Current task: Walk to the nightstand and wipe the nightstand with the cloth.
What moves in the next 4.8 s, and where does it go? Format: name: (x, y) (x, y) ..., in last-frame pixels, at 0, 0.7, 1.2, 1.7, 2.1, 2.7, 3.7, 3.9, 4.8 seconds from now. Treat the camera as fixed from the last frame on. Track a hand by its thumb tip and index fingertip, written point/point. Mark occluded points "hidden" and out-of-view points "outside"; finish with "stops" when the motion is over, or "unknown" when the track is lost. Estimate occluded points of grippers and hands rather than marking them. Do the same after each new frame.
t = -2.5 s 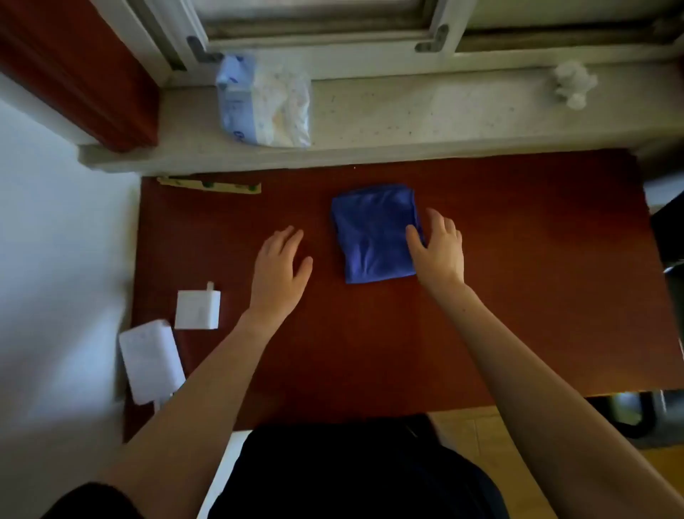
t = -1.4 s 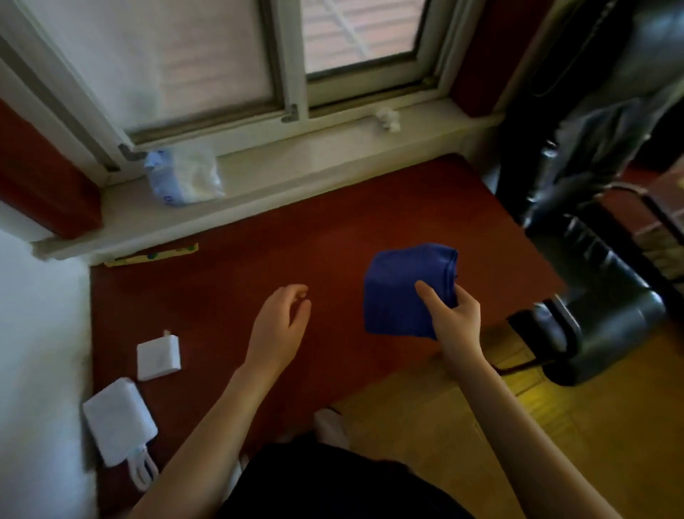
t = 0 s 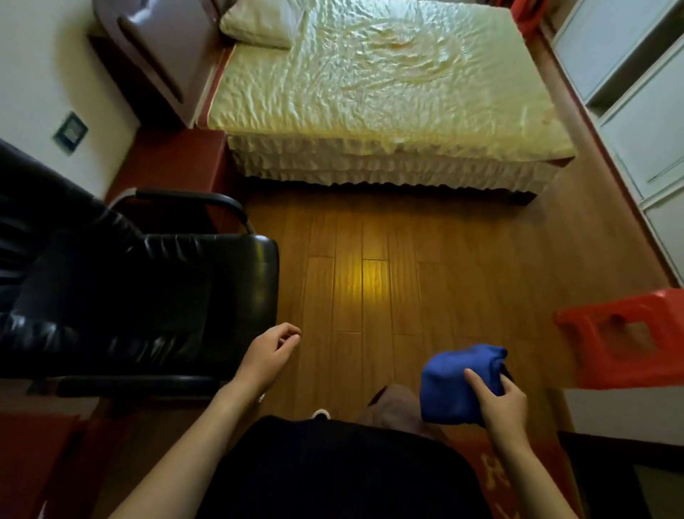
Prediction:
folded blue cloth: (462, 385) (392, 165) (302, 91) (224, 66) (164, 101) (177, 148) (135, 172) (179, 169) (183, 169)
left hand: (299, 335)/(303, 332) (302, 243)/(309, 244) (236, 146)/(241, 148) (189, 112)/(187, 123) (155, 141)/(147, 156) (168, 189)/(162, 203) (169, 200)/(163, 210) stops
right hand: (466, 372)/(471, 368) (387, 159)/(387, 158) (298, 87)/(300, 88) (220, 64)/(223, 66) (160, 98)/(157, 96) (183, 149)/(169, 141) (142, 188)/(122, 183) (193, 184)/(172, 183) (190, 184)/(171, 182)

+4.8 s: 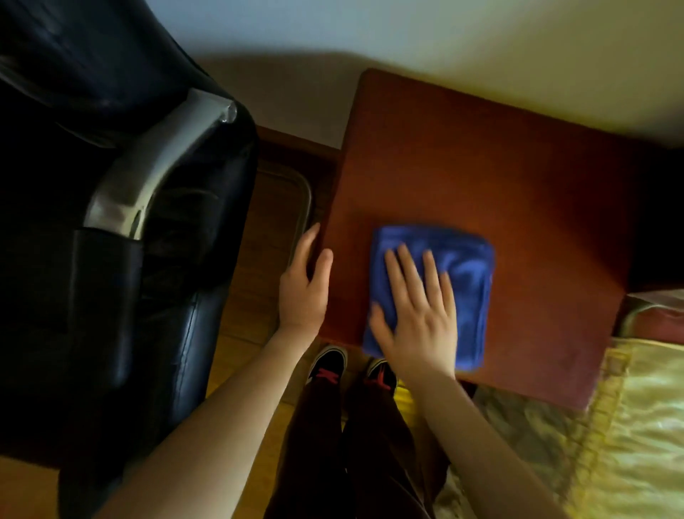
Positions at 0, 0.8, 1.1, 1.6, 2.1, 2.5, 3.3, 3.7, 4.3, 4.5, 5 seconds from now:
folded blue cloth: (430, 294) (469, 326) (506, 220) (503, 334) (570, 186) (554, 325) (573, 361) (416, 266) (414, 272) (413, 282) hidden
left hand: (327, 248)/(318, 224) (329, 249)/(320, 226) (327, 250)/(319, 225) (331, 248)/(321, 224) (330, 249)/(321, 225) (333, 249)/(324, 224) (333, 250)/(325, 226) (326, 249)/(319, 225) (328, 249)/(320, 225) (331, 272)/(319, 250) unknown
right hand: (378, 304)/(395, 254) (415, 328)/(440, 283) (451, 209)/(484, 162) (445, 331)/(476, 286) (518, 178)/(549, 136) (499, 306)/(535, 267) (510, 365)/(542, 325) (360, 281)/(377, 236) (431, 293)/(455, 303) (423, 296)/(430, 297) unknown

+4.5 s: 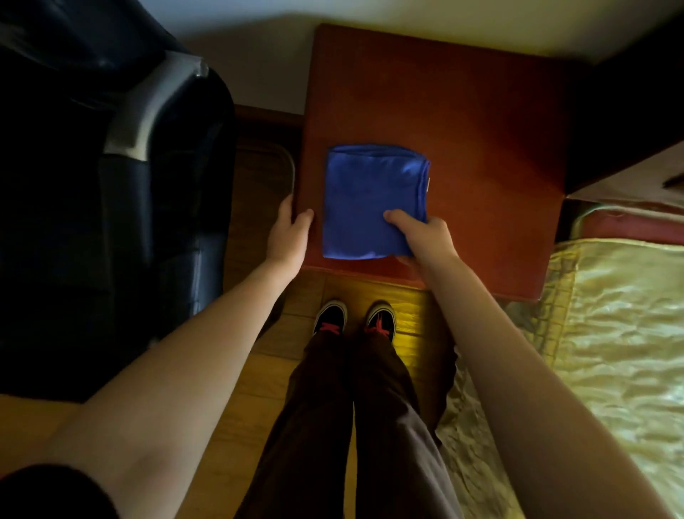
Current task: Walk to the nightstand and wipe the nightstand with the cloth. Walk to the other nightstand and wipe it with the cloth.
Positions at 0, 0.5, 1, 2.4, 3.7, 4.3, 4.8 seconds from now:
folded blue cloth: (375, 202) hidden outside outside outside outside outside

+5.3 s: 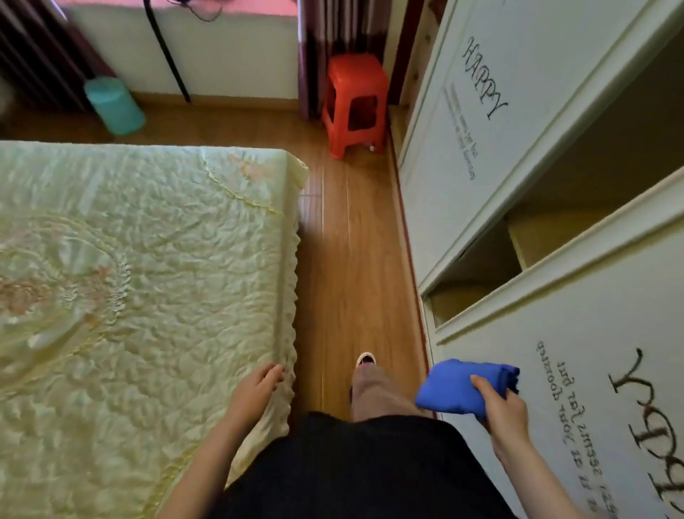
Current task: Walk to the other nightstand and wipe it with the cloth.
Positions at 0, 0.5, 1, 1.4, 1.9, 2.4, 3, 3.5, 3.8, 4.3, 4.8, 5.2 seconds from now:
folded blue cloth: (466, 387) (376, 174) (381, 97) (353, 37) outside outside outside outside outside outside outside outside
left hand: (281, 368)/(292, 376) (255, 234)/(265, 238) (268, 82)/(277, 88) (260, 67)/(267, 71) (235, 57)/(241, 60) (154, 3)/(161, 4) (87, 10)/(92, 12) outside outside outside outside outside
right hand: (472, 379)/(480, 377) (379, 166)/(383, 166) (383, 85)/(391, 94) (354, 29)/(357, 34) outside outside outside outside outside outside outside outside

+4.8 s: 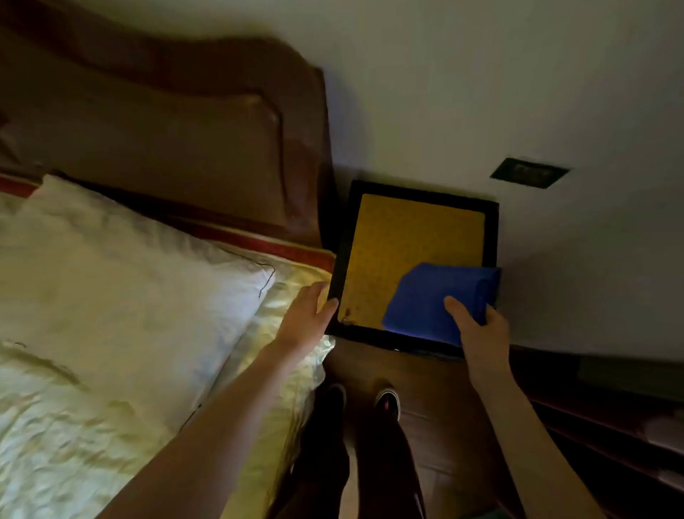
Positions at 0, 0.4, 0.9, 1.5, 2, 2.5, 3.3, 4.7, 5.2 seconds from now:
folded blue cloth: (440, 303) (425, 300) (418, 295) (389, 243) (368, 244) (392, 315) (411, 319) (463, 327) (487, 225)
left hand: (335, 299)/(327, 284) (350, 278)/(340, 272) (334, 271)/(334, 261) (336, 271)/(336, 262) (330, 273)/(333, 262) (330, 272)/(334, 263) (335, 274)/(338, 265) stops
right hand: (447, 300)/(452, 289) (439, 315)/(457, 314) (382, 308)/(395, 274) (363, 245)/(364, 223) (341, 245)/(339, 226) (365, 320)/(365, 297) (384, 318)/(385, 297) (438, 324)/(441, 301) (468, 210)/(472, 197)

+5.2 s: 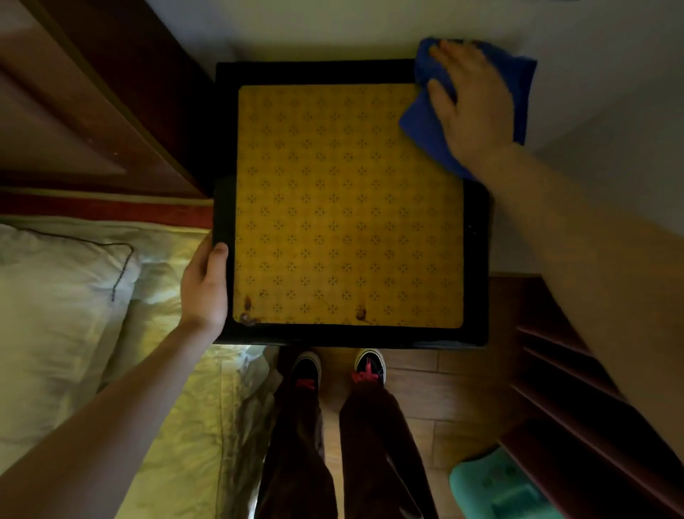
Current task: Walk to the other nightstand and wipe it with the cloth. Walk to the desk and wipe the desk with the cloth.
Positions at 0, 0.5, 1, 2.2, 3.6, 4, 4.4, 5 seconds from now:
folded blue cloth: (470, 107) (420, 300) (419, 300) outside hidden outside hidden hidden
left hand: (222, 247)/(232, 232) (222, 245)/(237, 234) (223, 275)/(232, 256) outside unknown
right hand: (433, 82)/(439, 55) (372, 302)/(376, 260) (438, 343)/(486, 344) outside unknown

